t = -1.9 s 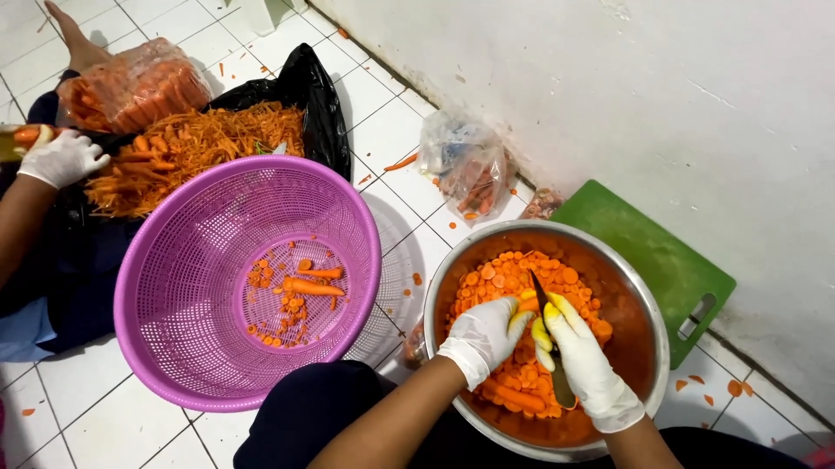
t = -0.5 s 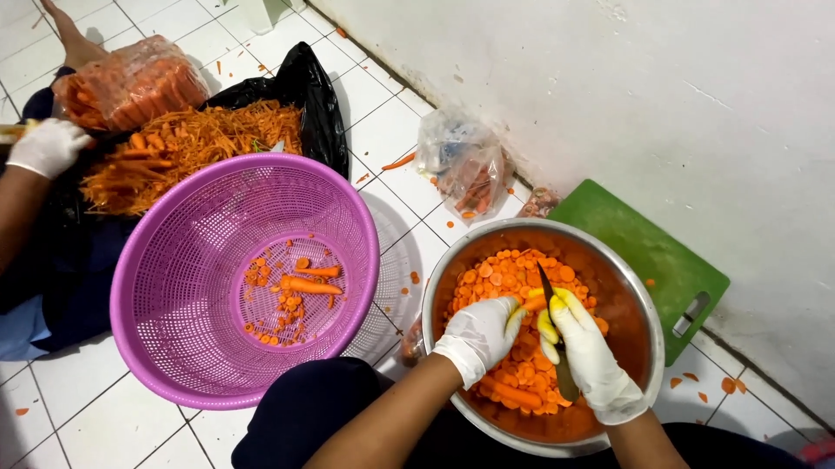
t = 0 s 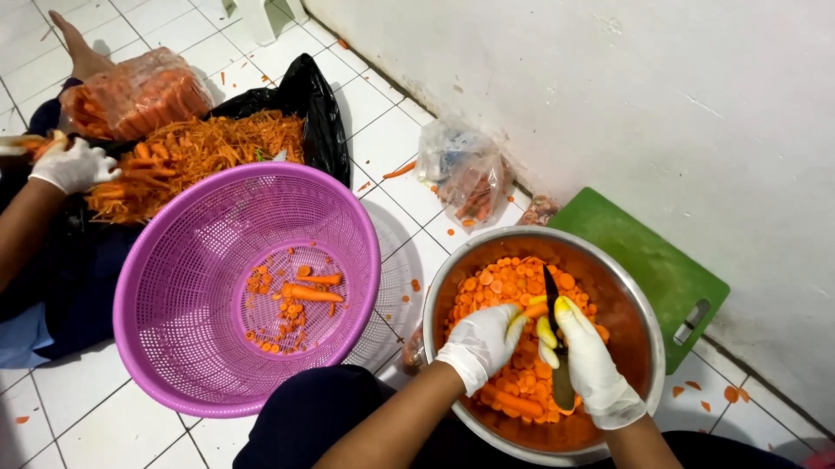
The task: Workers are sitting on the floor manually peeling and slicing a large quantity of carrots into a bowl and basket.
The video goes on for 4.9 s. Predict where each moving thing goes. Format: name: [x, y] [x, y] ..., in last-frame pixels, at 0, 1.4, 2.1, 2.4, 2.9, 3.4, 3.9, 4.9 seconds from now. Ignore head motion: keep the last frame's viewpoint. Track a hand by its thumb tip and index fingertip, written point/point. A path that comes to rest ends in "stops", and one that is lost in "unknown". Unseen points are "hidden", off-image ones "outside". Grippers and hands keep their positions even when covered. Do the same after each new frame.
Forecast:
dark-bladed kitchen knife: [557, 332] [542, 341] [538, 324] [507, 332] [510, 341] [510, 334] [523, 340] [614, 316]
long peeled carrot: hidden hidden [484, 344] [484, 344] [484, 344] hidden hidden [498, 330]
small round carrot slice: [686, 287] [686, 287] [686, 287] [686, 287] [659, 278] [647, 273] hidden hidden
left hand: [519, 320]/[515, 324] [519, 324]/[513, 324] [432, 288]/[416, 290] [493, 312]/[486, 329] [476, 309]/[470, 333] [479, 309]/[469, 328] [494, 314]/[483, 337] [485, 344]/[489, 326]
right hand: [562, 305]/[533, 305] [543, 318]/[528, 307] [532, 323]/[533, 309] [517, 329]/[514, 322] [680, 301]/[681, 295] [650, 290]/[650, 290] [563, 328]/[563, 292] [598, 315]/[591, 284]

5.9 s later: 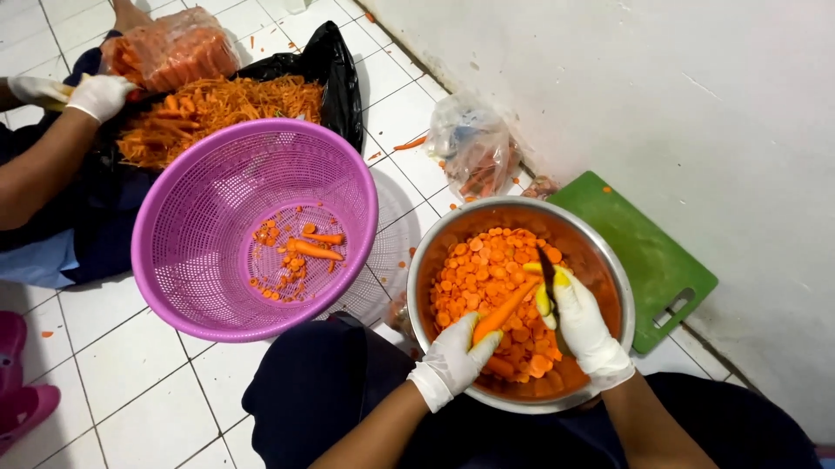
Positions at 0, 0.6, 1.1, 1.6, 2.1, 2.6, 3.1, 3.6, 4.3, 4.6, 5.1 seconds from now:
dark-bladed kitchen knife: [552, 297] [547, 296] [539, 296] [548, 302] [535, 328] [519, 334] [512, 321] [536, 332] [536, 335] [527, 312] [528, 311]
long peeled carrot: [504, 311] [509, 315] [506, 318] [504, 315] [481, 336] [498, 325] [504, 336] [503, 317] [503, 312] [511, 326] [513, 325]
left hand: [493, 339]/[487, 329] [499, 341]/[492, 333] [501, 340]/[494, 328] [498, 338]/[484, 322] [484, 308]/[483, 301] [504, 339]/[494, 328] [510, 350]/[500, 339] [503, 336]/[492, 319] [506, 331]/[486, 329] [516, 341]/[501, 333] [518, 339]/[500, 335]
right hand: [557, 277]/[530, 272] [554, 277]/[532, 283] [547, 286]/[527, 289] [555, 277]/[528, 282] [537, 304]/[506, 317] [519, 338]/[505, 299] [511, 323]/[505, 320] [536, 323]/[514, 300] [539, 312]/[518, 292] [528, 302]/[521, 297] [529, 302]/[523, 296]

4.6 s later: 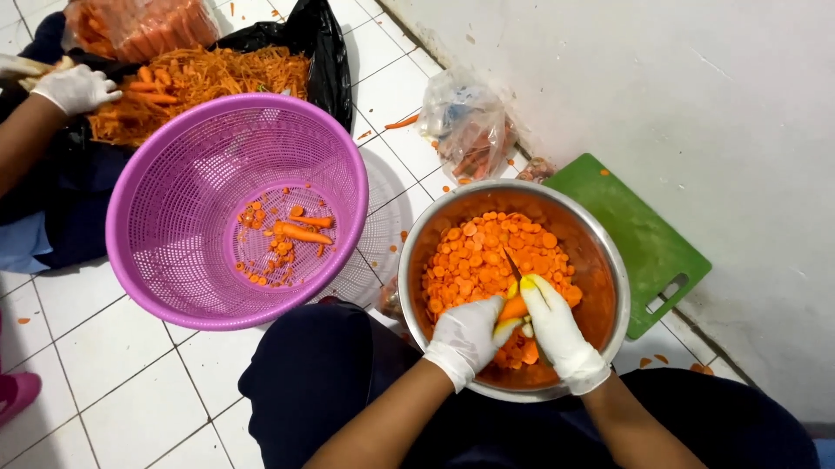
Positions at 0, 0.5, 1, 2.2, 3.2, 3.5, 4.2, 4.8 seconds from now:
dark-bladed kitchen knife: [527, 293] [527, 292] [526, 299] [540, 307] [533, 303] [521, 294] [528, 299] [530, 292]
long peeled carrot: [510, 310] [513, 309] [504, 297] [508, 292] [506, 293] [504, 297] [505, 294] [516, 301]
left hand: [515, 323]/[499, 314] [517, 321]/[498, 316] [511, 311]/[492, 310] [509, 306]/[495, 306] [509, 307]/[496, 306] [510, 308]/[497, 308] [515, 305]/[498, 305] [519, 311]/[503, 310]

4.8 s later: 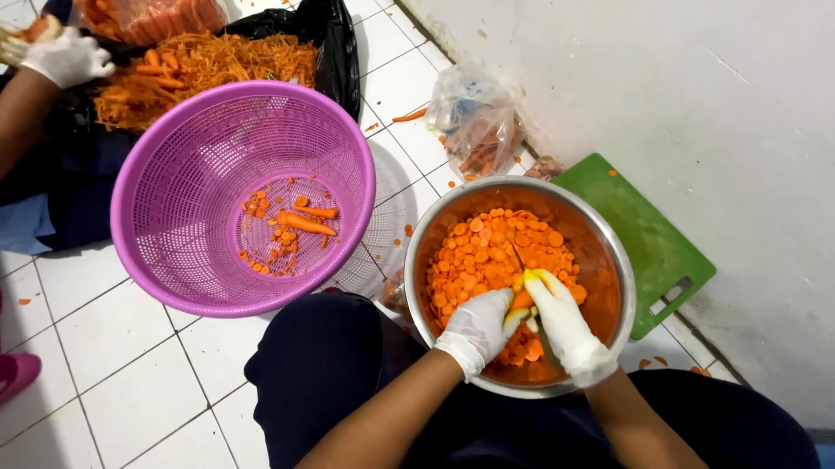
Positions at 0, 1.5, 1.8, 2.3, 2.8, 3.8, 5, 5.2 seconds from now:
dark-bladed kitchen knife: [532, 293] [531, 309] [529, 293] [517, 307] [541, 291] [543, 308] [536, 298] [544, 299]
long peeled carrot: [518, 302] [510, 299] [484, 277] [507, 277] [492, 280] [514, 293] [515, 299] [513, 290]
left hand: [521, 312]/[504, 311] [520, 312]/[504, 310] [503, 278]/[480, 276] [493, 275]/[487, 284] [504, 283]/[496, 285] [512, 309]/[502, 304] stops
right hand: [530, 277]/[521, 269] [522, 278]/[512, 275] [517, 287]/[527, 278] [547, 277]/[561, 250] [531, 303]/[531, 258] [551, 288]/[537, 271] [538, 277]/[533, 270] [550, 280]/[527, 294]

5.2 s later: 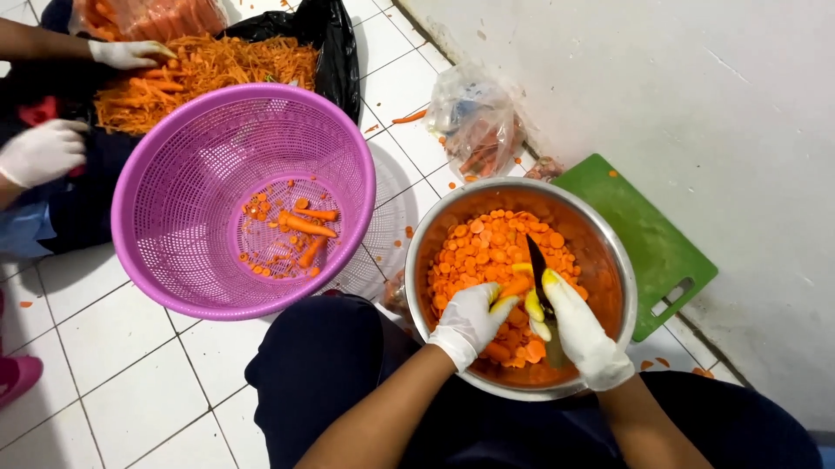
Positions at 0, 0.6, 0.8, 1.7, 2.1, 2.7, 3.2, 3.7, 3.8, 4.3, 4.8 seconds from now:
right hand: [550, 277]/[527, 291] [550, 287]/[531, 270] [535, 282]/[527, 270] [542, 282]/[536, 268] [539, 293]/[528, 269] [542, 285]/[532, 271] [535, 285]/[525, 267] [536, 287]/[521, 276] [538, 292]/[522, 279] [535, 296]/[530, 319] [537, 298]/[518, 300]

